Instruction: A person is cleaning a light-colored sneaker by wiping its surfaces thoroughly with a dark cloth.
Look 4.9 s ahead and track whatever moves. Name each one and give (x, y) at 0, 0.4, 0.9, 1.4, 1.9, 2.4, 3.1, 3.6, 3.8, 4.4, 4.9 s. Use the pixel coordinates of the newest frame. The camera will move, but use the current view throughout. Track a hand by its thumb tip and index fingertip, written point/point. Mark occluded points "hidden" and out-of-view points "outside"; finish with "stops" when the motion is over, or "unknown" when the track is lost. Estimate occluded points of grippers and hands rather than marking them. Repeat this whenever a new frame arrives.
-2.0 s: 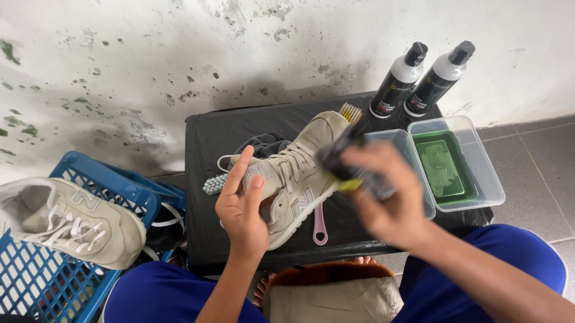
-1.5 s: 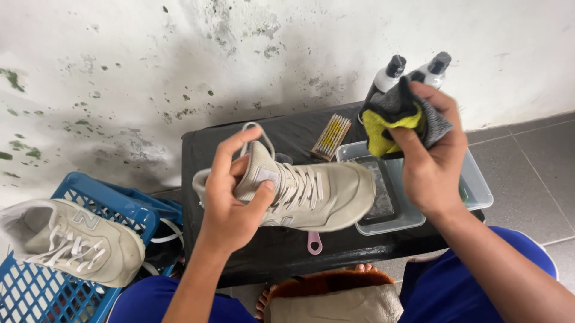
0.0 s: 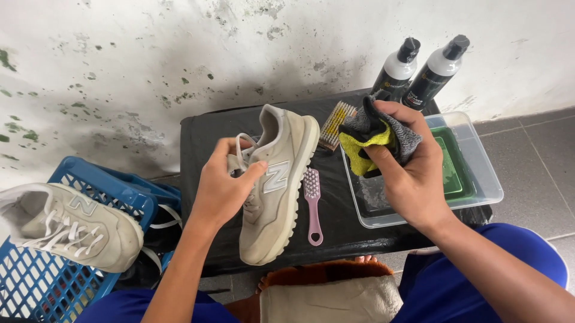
beige New Balance sneaker: (275, 184) (275, 194) (279, 196) (284, 195) (283, 195) (287, 195) (287, 194) (289, 194) (294, 194) (313, 188) (308, 193)
dark gray and yellow cloth: (376, 138) (359, 139) (342, 145) (334, 149) (322, 165) (326, 170) (334, 159) (362, 135) (381, 121) (405, 107) (359, 147)
left hand: (261, 163)/(251, 157) (269, 172)/(249, 183) (267, 176)/(247, 188) (275, 184)/(273, 192) (275, 185)/(273, 196) (278, 186)/(278, 196) (279, 188)/(280, 198) (278, 188)/(277, 198) (283, 193)/(279, 202) (310, 207)/(294, 217) (306, 199)/(287, 207)
right hand: (374, 142)/(379, 108) (354, 142)/(361, 109) (331, 155)/(339, 115) (325, 162)/(326, 123) (321, 175)/(313, 146) (329, 182)/(314, 154) (345, 169)/(328, 140) (358, 134)/(365, 106) (360, 123)/(389, 87) (368, 110)/(407, 72) (347, 152)/(361, 122)

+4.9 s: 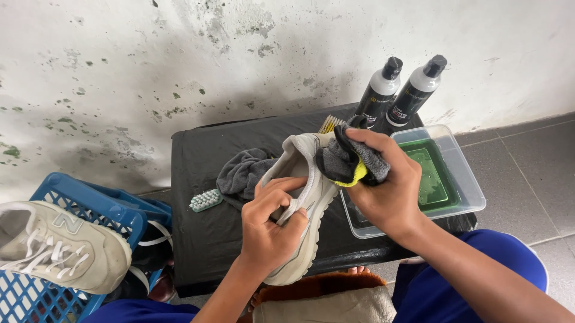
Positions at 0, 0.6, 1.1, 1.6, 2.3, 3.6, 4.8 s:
beige New Balance sneaker: (302, 203) (296, 202) (302, 202) (295, 197) (292, 202) (289, 202) (283, 202)
dark gray and yellow cloth: (350, 158) (357, 144) (352, 147) (336, 173) (333, 175) (335, 173) (308, 185)
left hand: (300, 210)/(282, 217) (291, 200)/(281, 212) (302, 205)/(287, 213) (294, 199)/(277, 215) (290, 200)/(278, 212) (289, 191)/(280, 200) (280, 165)/(282, 191)
right hand: (339, 162)/(352, 134) (337, 153)/(360, 112) (332, 155)/(351, 124) (318, 186)/(327, 157) (317, 187)/(323, 164) (319, 182)/(322, 162) (298, 194)/(293, 175)

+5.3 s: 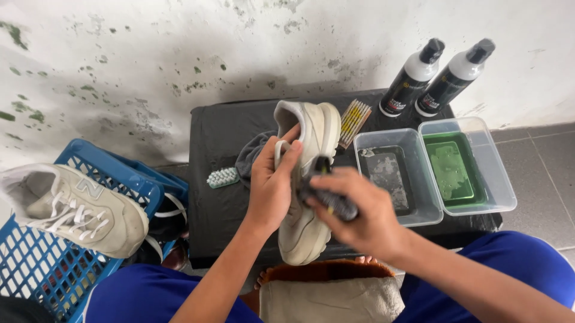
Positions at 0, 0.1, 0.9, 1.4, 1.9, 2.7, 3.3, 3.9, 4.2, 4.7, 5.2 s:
beige New Balance sneaker: (305, 179) (305, 180) (308, 176) (299, 168) (300, 170) (298, 176) (298, 168) (295, 168) (298, 171) (309, 175) (301, 176)
dark gray and yellow cloth: (325, 190) (338, 167) (306, 242) (311, 233) (321, 211) (327, 193) (313, 231) (292, 271) (325, 242) (357, 134) (326, 191)
left hand: (301, 140)/(313, 145) (310, 143)/(315, 152) (296, 138)/(281, 166) (279, 135)/(267, 162) (278, 133)/(273, 161) (280, 137)/(275, 164) (272, 134)/(272, 158) (268, 133)/(268, 159) (272, 137)/(270, 161) (293, 142)/(288, 168) (282, 140)/(281, 166)
right hand: (312, 202)/(307, 179) (320, 181)/(326, 153) (317, 247)/(296, 236) (307, 247)/(298, 228) (311, 223)/(301, 203) (314, 206)/(305, 184) (312, 251)/(297, 229) (304, 280)/(281, 265) (323, 257)/(311, 240) (347, 145)/(345, 123) (328, 203)/(312, 181)

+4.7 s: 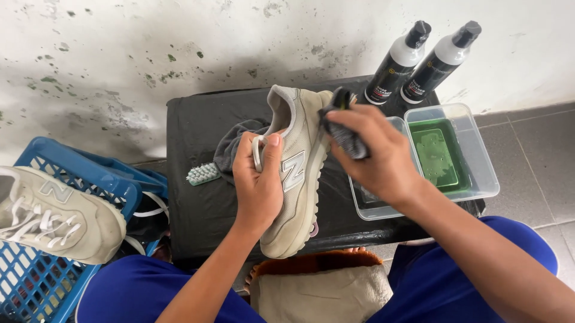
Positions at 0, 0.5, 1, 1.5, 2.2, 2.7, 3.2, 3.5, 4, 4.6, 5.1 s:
beige New Balance sneaker: (293, 170) (285, 172) (286, 170) (297, 174) (303, 182) (300, 185) (307, 184) (309, 186) (308, 187) (308, 185) (301, 176)
dark gray and yellow cloth: (342, 126) (312, 187) (297, 274) (361, 119) (384, 109) (351, 139) (390, 114) (358, 138) (373, 122) (376, 112) (304, 220)
left hand: (275, 136)/(272, 164) (264, 134)/(263, 161) (256, 133)/(254, 159) (281, 143)/(273, 167) (298, 147)/(289, 172) (301, 155)/(298, 176) (304, 155)/(298, 177) (311, 154)/(307, 175) (318, 150)/(307, 176) (309, 147)/(302, 174) (292, 135)/(286, 159)
right hand: (333, 137)/(330, 115) (314, 199)/(296, 177) (304, 290)/(282, 267) (345, 128)/(350, 103) (366, 118)/(380, 84) (349, 146)/(343, 128) (374, 122)/(388, 91) (346, 148)/(351, 126) (359, 130)/(368, 103) (365, 124)/(370, 97) (318, 221)/(288, 219)

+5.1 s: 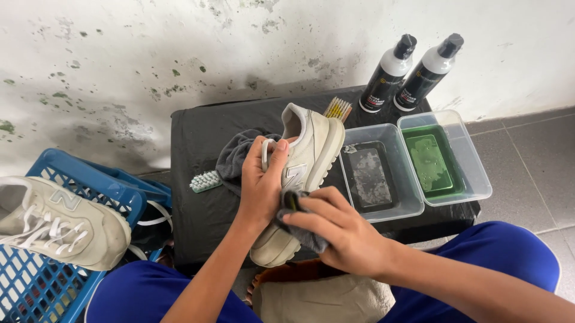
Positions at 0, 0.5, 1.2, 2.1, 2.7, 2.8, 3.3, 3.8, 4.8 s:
beige New Balance sneaker: (296, 179) (298, 185) (292, 176) (303, 147) (315, 145) (315, 149) (309, 149) (300, 143) (279, 133)
dark gray and yellow cloth: (300, 221) (349, 126) (366, 151) (381, 158) (438, 120) (431, 126) (382, 167) (353, 191) (318, 195)
left hand: (287, 140)/(282, 164) (291, 146)/(286, 171) (275, 143)/(276, 170) (305, 162)/(297, 153) (332, 179)/(320, 185) (341, 188)/(336, 184) (334, 182)/(331, 174) (309, 170)/(309, 158) (279, 151)/(271, 129)
right hand: (314, 222)/(284, 219) (346, 138)/(339, 116) (361, 156)/(373, 131) (369, 152)/(358, 122) (409, 148)/(471, 80) (395, 153)/(467, 94) (357, 177)/(388, 158) (341, 209)/(353, 180) (306, 216)/(312, 179)

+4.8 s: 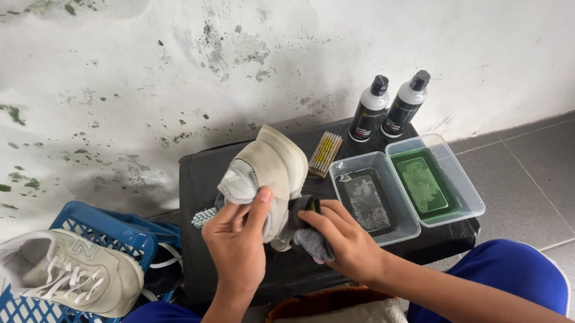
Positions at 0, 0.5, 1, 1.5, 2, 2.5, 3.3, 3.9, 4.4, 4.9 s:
beige New Balance sneaker: (268, 179) (266, 184) (263, 184) (267, 185) (279, 187) (274, 177) (266, 178) (281, 173) (271, 172) (274, 173)
dark gray and yellow cloth: (310, 230) (336, 211) (310, 226) (316, 228) (330, 203) (306, 248) (295, 246) (306, 237) (315, 248) (316, 215)
left hand: (268, 195)/(261, 176) (263, 197)/(254, 173) (259, 198)/(261, 187) (256, 200)/(266, 222) (276, 209)/(291, 205) (259, 200)/(249, 233) (249, 198)/(238, 231) (267, 197)/(282, 180) (275, 195)/(284, 186) (286, 202)/(282, 178)
right hand: (301, 250)/(303, 215) (328, 231)/(332, 199) (308, 251)/(300, 211) (315, 249)/(308, 214) (320, 217)/(326, 196) (300, 271)/(298, 239) (300, 261)/(285, 245) (295, 246)/(293, 240) (310, 273)/(305, 242) (311, 228)/(310, 206)

